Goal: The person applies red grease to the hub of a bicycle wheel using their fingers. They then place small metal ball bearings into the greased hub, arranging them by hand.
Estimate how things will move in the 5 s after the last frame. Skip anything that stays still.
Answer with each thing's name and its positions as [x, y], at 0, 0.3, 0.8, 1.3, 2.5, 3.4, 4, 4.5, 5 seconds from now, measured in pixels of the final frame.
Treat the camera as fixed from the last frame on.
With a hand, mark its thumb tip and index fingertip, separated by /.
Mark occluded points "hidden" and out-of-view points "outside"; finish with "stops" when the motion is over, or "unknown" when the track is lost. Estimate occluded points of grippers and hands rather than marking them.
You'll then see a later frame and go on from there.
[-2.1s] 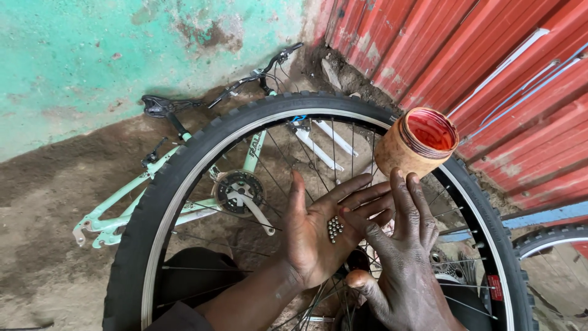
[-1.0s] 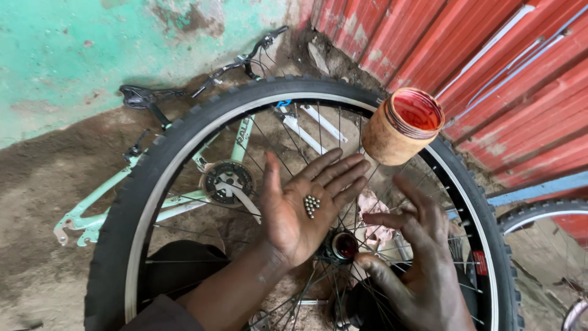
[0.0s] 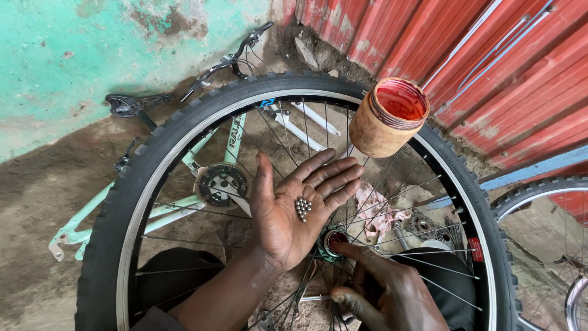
left hand: [255, 158]/[335, 153] [255, 158]/[334, 153] [257, 159]/[336, 154] [255, 161]/[340, 154] [249, 162]/[326, 154] [259, 160]/[336, 154] [261, 160]/[338, 156] [264, 160]/[338, 156] [267, 158]/[340, 155]
right hand: [333, 295]/[335, 252] [343, 288]/[344, 247] [339, 293]/[341, 256] [336, 289]/[345, 235] [349, 275]/[353, 231] [318, 301]/[337, 241] [334, 295]/[342, 243] [333, 293]/[333, 248] [340, 286]/[345, 252]

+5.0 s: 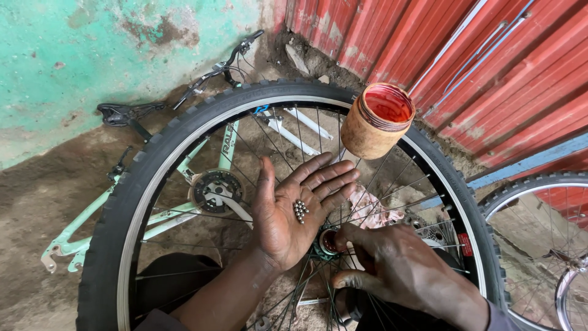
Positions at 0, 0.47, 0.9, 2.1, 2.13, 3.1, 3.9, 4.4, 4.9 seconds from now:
left hand: [260, 160]/[332, 156] [260, 161]/[333, 156] [259, 163]/[333, 157] [249, 164]/[330, 157] stops
right hand: [335, 285]/[340, 251] [333, 284]/[340, 252] [329, 293]/[342, 264] [315, 270]/[313, 211] [314, 270]/[314, 212] [313, 274]/[315, 228] [327, 268]/[322, 226] [348, 293]/[342, 241] [347, 288]/[341, 242]

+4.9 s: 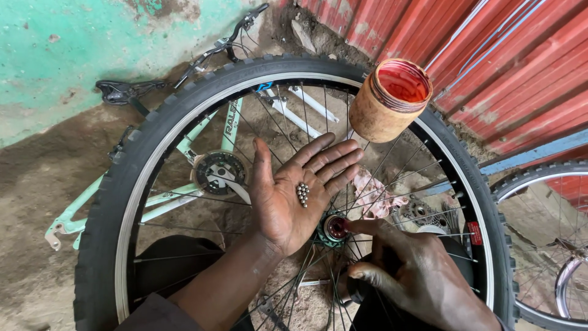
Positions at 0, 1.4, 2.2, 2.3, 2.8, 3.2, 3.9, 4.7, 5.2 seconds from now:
bicycle wheel with black tire and green hub: [332, 229] [332, 229] [331, 231] [332, 232] [336, 227] [333, 247] [331, 227] stops
bunch of small metal ball bearings: [302, 194] [286, 181] [260, 167] [256, 167] [239, 194] [264, 218] [303, 191] [300, 202] [305, 203]
left hand: [252, 144]/[335, 136] [225, 133]/[313, 120] [192, 115]/[285, 98] [181, 112]/[278, 95] [141, 116]/[271, 99] [162, 147]/[300, 123] [244, 139]/[332, 126] [244, 154]/[331, 139] [245, 160]/[333, 142]
right hand: [350, 276]/[345, 229] [378, 240]/[380, 179] [353, 221]/[323, 188] [350, 223]/[326, 184] [354, 229]/[353, 156] [364, 257]/[375, 179] [358, 252]/[391, 180] [346, 272]/[359, 209] [307, 271]/[319, 219]

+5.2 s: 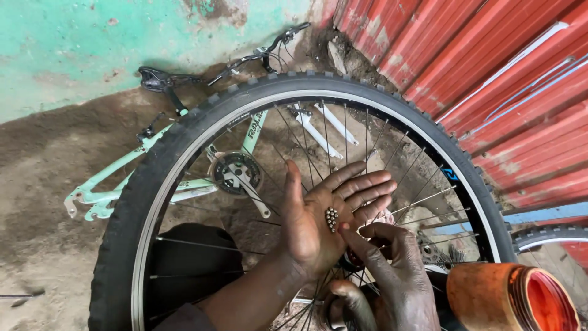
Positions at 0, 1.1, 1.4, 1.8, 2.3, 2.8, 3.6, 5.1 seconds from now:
left hand: [281, 167]/[368, 165] [283, 167]/[370, 165] [283, 164]/[368, 166] [291, 164]/[375, 167] [294, 164]/[375, 167] [293, 163]/[373, 167] [296, 163]/[375, 166] [289, 163]/[373, 166]
right hand: [327, 286]/[342, 237] [331, 277]/[341, 247] [371, 280]/[371, 253] [360, 289]/[360, 258] [356, 286]/[361, 259] [357, 296]/[359, 266] [357, 298]/[353, 252] [342, 272]/[342, 212]

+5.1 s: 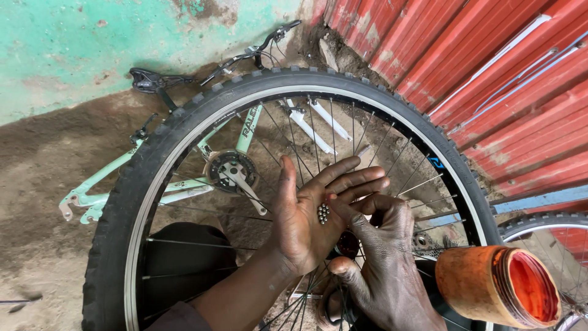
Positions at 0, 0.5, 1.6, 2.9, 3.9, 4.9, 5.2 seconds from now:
jar of red grease: [497, 285] [497, 285] [497, 285] [497, 285] [356, 113] [487, 281] [487, 281]
left hand: [276, 159]/[360, 160] [278, 158]/[362, 160] [278, 157]/[358, 158] [271, 160]/[350, 158] [289, 162]/[302, 193] [290, 160]/[307, 189] [278, 155]/[295, 181]
right hand: [330, 266]/[330, 206] [335, 262]/[330, 207] [344, 283]/[350, 244] [528, 304]/outside [362, 135]/[431, 69] [365, 250]/[347, 203] [363, 253]/[326, 193]

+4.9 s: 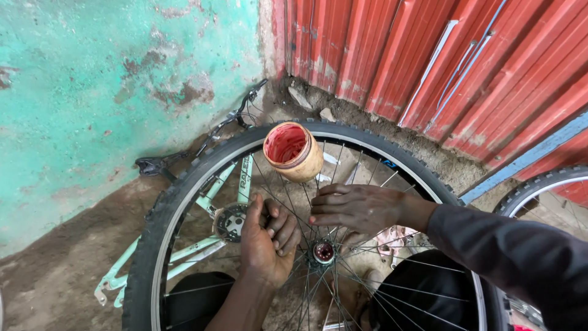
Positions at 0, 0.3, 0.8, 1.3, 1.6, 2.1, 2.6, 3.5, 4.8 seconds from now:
bicycle wheel with black tire and green hub: [322, 254] [320, 256] [316, 225] [308, 256] [314, 263] [308, 259] stops
left hand: [254, 196]/[271, 216] [242, 195]/[257, 212] [187, 176]/[200, 197] [237, 188]/[252, 205] [260, 185]/[273, 204] [255, 194]/[274, 209] [229, 200]/[279, 189] [227, 200]/[295, 186] [228, 196]/[289, 183]
right hand: [342, 255]/[312, 219] [347, 260]/[299, 215] [334, 238]/[313, 166] [323, 283]/[349, 206] [308, 290]/[371, 222] [320, 300]/[345, 214] [287, 247]/[293, 220] [278, 277]/[285, 233] [304, 289]/[311, 264]

